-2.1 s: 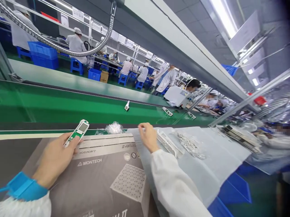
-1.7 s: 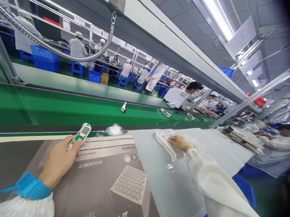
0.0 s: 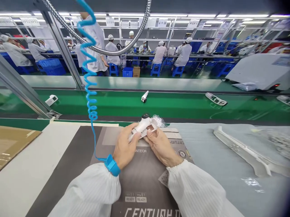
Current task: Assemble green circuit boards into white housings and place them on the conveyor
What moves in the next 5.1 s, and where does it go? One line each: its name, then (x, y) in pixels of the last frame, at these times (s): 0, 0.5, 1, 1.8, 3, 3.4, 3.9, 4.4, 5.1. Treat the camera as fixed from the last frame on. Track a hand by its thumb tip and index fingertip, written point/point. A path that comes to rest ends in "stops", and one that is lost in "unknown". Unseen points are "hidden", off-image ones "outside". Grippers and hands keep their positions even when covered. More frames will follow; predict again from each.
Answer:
white housing with green circuit board: (140, 127) (142, 128) (158, 141) (139, 133) (85, 104) stops
white housing with green circuit board: (145, 96) (145, 96) (145, 96) (145, 96) (149, 102) (140, 127) (135, 140) (130, 130) (128, 128)
white housing cover with window: (148, 130) (144, 131) (158, 143) (139, 134) (85, 104) stops
left hand: (138, 131)/(139, 125) (141, 133)/(140, 128) (157, 152)/(148, 143) (139, 138)/(136, 128) (133, 115)/(131, 109) (135, 127)/(138, 128) (137, 142)/(139, 136) (126, 133)/(128, 130) (126, 124)/(125, 125)
right hand: (148, 128)/(146, 122) (148, 129)/(144, 126) (165, 121)/(156, 130) (149, 125)/(140, 127) (151, 122)/(140, 127) (146, 128)/(146, 126) (144, 133)/(142, 131) (140, 139)/(139, 144) (227, 128)/(226, 130)

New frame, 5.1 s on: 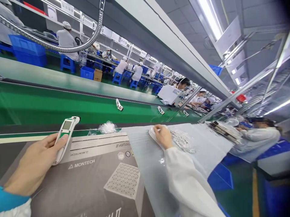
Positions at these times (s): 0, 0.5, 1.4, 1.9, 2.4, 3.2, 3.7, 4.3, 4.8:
white housing with green circuit board: (65, 139) (70, 141) (85, 143) (89, 137) (91, 138) (49, 116) (31, 110) (4, 101) (4, 101)
white housing with green circuit board: (119, 105) (119, 105) (119, 105) (119, 105) (119, 105) (119, 105) (119, 105) (86, 94) (80, 150)
white housing cover with window: (155, 137) (167, 137) (91, 147) (91, 140) (92, 140) (50, 116) (31, 110) (4, 101) (4, 101)
left hand: (71, 133)/(71, 135) (77, 134)/(76, 133) (85, 148)/(87, 140) (87, 143)/(90, 136) (91, 145)/(87, 137) (48, 122)/(49, 120) unknown
right hand: (154, 128)/(153, 130) (168, 138)/(172, 140) (92, 149)/(91, 138) (99, 134)/(95, 131) (105, 127)/(95, 131) (98, 132)/(94, 133) (96, 136)/(94, 135) (98, 131)/(93, 134) (96, 134)/(93, 131)

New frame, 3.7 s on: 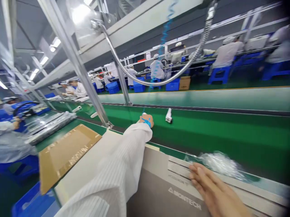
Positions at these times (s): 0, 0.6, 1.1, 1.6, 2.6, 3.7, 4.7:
white housing with green circuit board: (128, 127) (98, 120) stops
white housing with green circuit board: (169, 116) (180, 118) (191, 197) (186, 182) hidden (165, 161) (208, 199)
white housing cover with window: (127, 127) (98, 120) stops
right hand: (199, 171)/(193, 165) (203, 167)/(193, 164) (202, 171)/(194, 162) (204, 176)/(202, 179) (261, 182)/(263, 175) unknown

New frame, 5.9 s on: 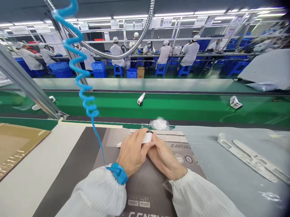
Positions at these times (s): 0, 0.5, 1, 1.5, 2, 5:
white housing with green circuit board: (143, 139) (84, 122) (34, 109) stops
white housing with green circuit board: (141, 99) (141, 99) (144, 98) (155, 140) (137, 133) (132, 130)
white housing cover with window: (144, 140) (79, 122) (34, 109) stops
white housing cover with window: (246, 159) (246, 159) (246, 159) (246, 159) (246, 159) (229, 147)
right hand: (153, 131)/(145, 132) (152, 130)/(148, 129) (157, 127)/(150, 128) (149, 135)/(149, 131) (152, 136)/(150, 141) (219, 126)/(220, 129)

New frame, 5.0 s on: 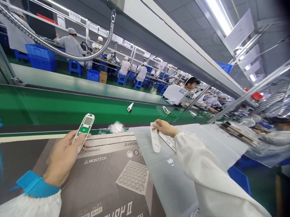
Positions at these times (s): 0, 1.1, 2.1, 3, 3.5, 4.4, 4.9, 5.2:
white housing with green circuit board: (83, 131) (102, 133) (97, 135) (96, 142) (84, 135) (32, 107) stops
white housing with green circuit board: (130, 107) (130, 107) (130, 107) (130, 107) (130, 107) (97, 105) (104, 143) (98, 139)
white housing cover with window: (155, 137) (103, 134) (97, 137) (97, 143) (83, 135) (32, 107) stops
left hand: (88, 132)/(88, 134) (99, 138)/(100, 133) (94, 133)/(98, 136) (106, 144)/(101, 132) (85, 137)/(80, 133) (94, 112)/(94, 110) (96, 135)/(96, 134) (99, 142)/(102, 138)
right hand: (152, 125)/(152, 127) (117, 134)/(119, 136) (114, 127)/(117, 127) (108, 131)/(100, 134) (106, 131)/(102, 132) (110, 128)/(103, 133) (102, 136)/(102, 133) (105, 134)/(105, 131)

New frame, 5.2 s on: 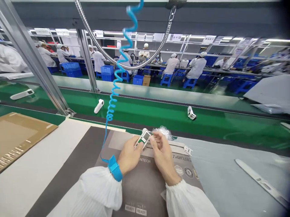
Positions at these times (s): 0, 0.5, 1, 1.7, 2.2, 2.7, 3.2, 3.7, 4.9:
white housing with green circuit board: (142, 139) (132, 134) (145, 137) (134, 131) (133, 131) (133, 131) (138, 134) (188, 193) (137, 137)
white housing cover with window: (263, 183) (263, 183) (263, 183) (264, 187) (265, 188) (178, 195) (173, 201) (173, 201) (165, 171)
small white plastic insert: (188, 150) (188, 150) (188, 150) (188, 150) (188, 150) (194, 157) (201, 164) (212, 172) hidden
left hand: (144, 144)/(147, 140) (135, 136)/(138, 133) (142, 141)/(144, 135) (129, 132)/(128, 128) (131, 132)/(129, 128) (131, 132)/(130, 128) (139, 136)/(136, 133) (167, 191)/(165, 178) (149, 141)/(140, 143)
right hand: (151, 137)/(151, 134) (149, 140)/(148, 143) (152, 136)/(150, 141) (220, 153)/(218, 153) (247, 175)/(256, 180) (175, 159)/(174, 162) (203, 161)/(200, 164) (215, 171)/(207, 169) (168, 167)/(169, 168)

